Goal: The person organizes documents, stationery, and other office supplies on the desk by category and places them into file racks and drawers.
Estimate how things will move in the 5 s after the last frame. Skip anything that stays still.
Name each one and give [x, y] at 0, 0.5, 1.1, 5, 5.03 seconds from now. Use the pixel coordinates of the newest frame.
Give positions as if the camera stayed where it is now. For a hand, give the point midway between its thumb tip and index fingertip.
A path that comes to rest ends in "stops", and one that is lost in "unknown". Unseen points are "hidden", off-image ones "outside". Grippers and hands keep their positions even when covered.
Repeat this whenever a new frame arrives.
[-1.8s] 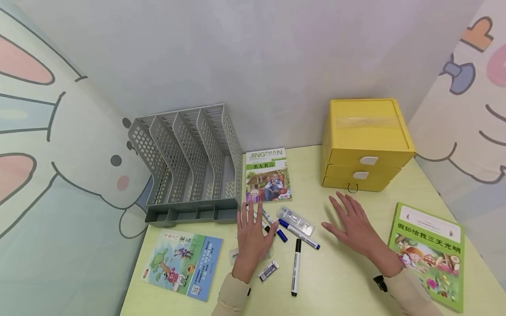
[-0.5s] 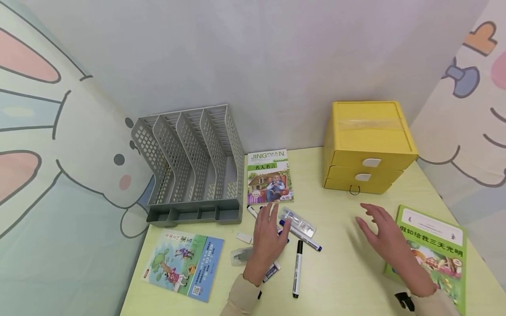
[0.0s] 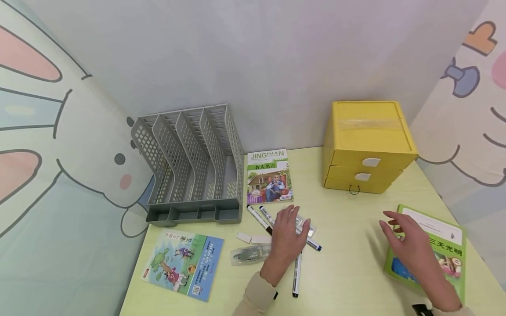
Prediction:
green illustrated book: [435, 255] [435, 255] [435, 255] [422, 240] [422, 240]
left hand: [306, 216] [331, 224] [363, 234] [385, 244] [385, 244]
right hand: [386, 221] [416, 233] [450, 249] [465, 251] [465, 251]

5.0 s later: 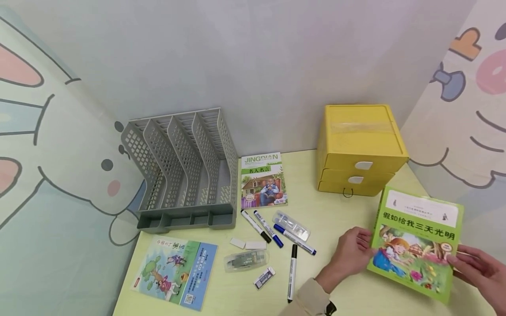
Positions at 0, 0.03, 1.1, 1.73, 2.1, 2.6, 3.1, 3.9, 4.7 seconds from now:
green illustrated book: [416, 242] [416, 242] [372, 212] [337, 204] [323, 201] [299, 198] [278, 197] [261, 189] [241, 179]
left hand: [380, 247] [379, 246] [335, 227] [306, 220] [294, 215] [275, 213] [260, 216] [244, 215] [226, 205]
right hand: [456, 252] [456, 252] [406, 223] [368, 212] [354, 207] [329, 201] [306, 192] [279, 182] [258, 170]

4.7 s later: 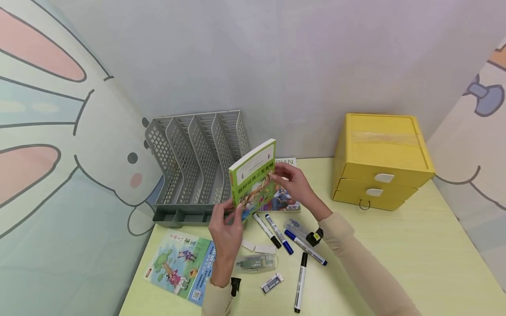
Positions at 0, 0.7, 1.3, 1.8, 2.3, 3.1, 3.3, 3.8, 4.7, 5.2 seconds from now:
green illustrated book: [255, 181] [228, 172] [219, 166] [221, 163] [225, 158] [224, 156] [226, 158] stops
left hand: [239, 205] [217, 198] [211, 190] [215, 183] [219, 177] [219, 174] [221, 175] [227, 178] stops
right hand: [272, 173] [261, 186] [246, 199] [244, 198] [243, 196] stops

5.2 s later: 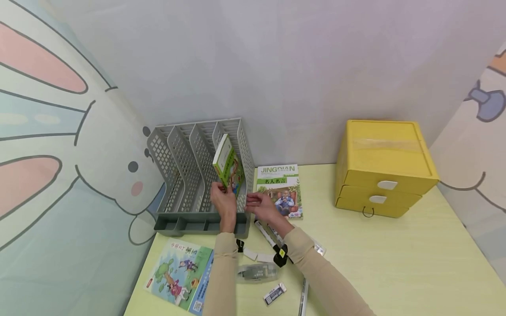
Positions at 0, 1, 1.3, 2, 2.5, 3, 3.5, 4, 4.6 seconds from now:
left hand: [227, 187] [224, 184] [223, 183] [224, 181] [226, 191] [239, 194] [246, 196] stops
right hand: [248, 201] [248, 201] [246, 203] [247, 202] [247, 202] [254, 203] [273, 196] [293, 195] [300, 197]

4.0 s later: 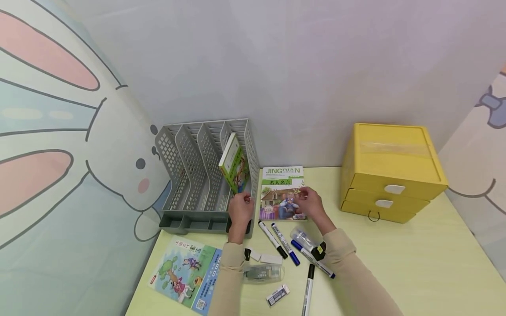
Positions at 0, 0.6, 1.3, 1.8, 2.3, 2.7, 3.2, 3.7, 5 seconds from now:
right hand: [298, 196] [305, 199] [302, 196] [301, 195] [303, 194] [300, 193] [301, 190] [305, 189] [316, 188]

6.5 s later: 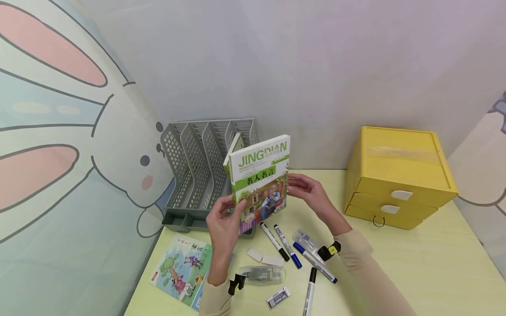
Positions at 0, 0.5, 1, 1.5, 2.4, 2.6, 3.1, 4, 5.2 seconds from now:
white JINGDIAN book: [261, 183] [235, 170] [233, 166] [237, 168] stops
left hand: [240, 202] [221, 195] [223, 189] [229, 184] [232, 180] [234, 178] [233, 183] [236, 186] [236, 187]
right hand: [289, 184] [275, 197] [261, 205] [254, 205] stops

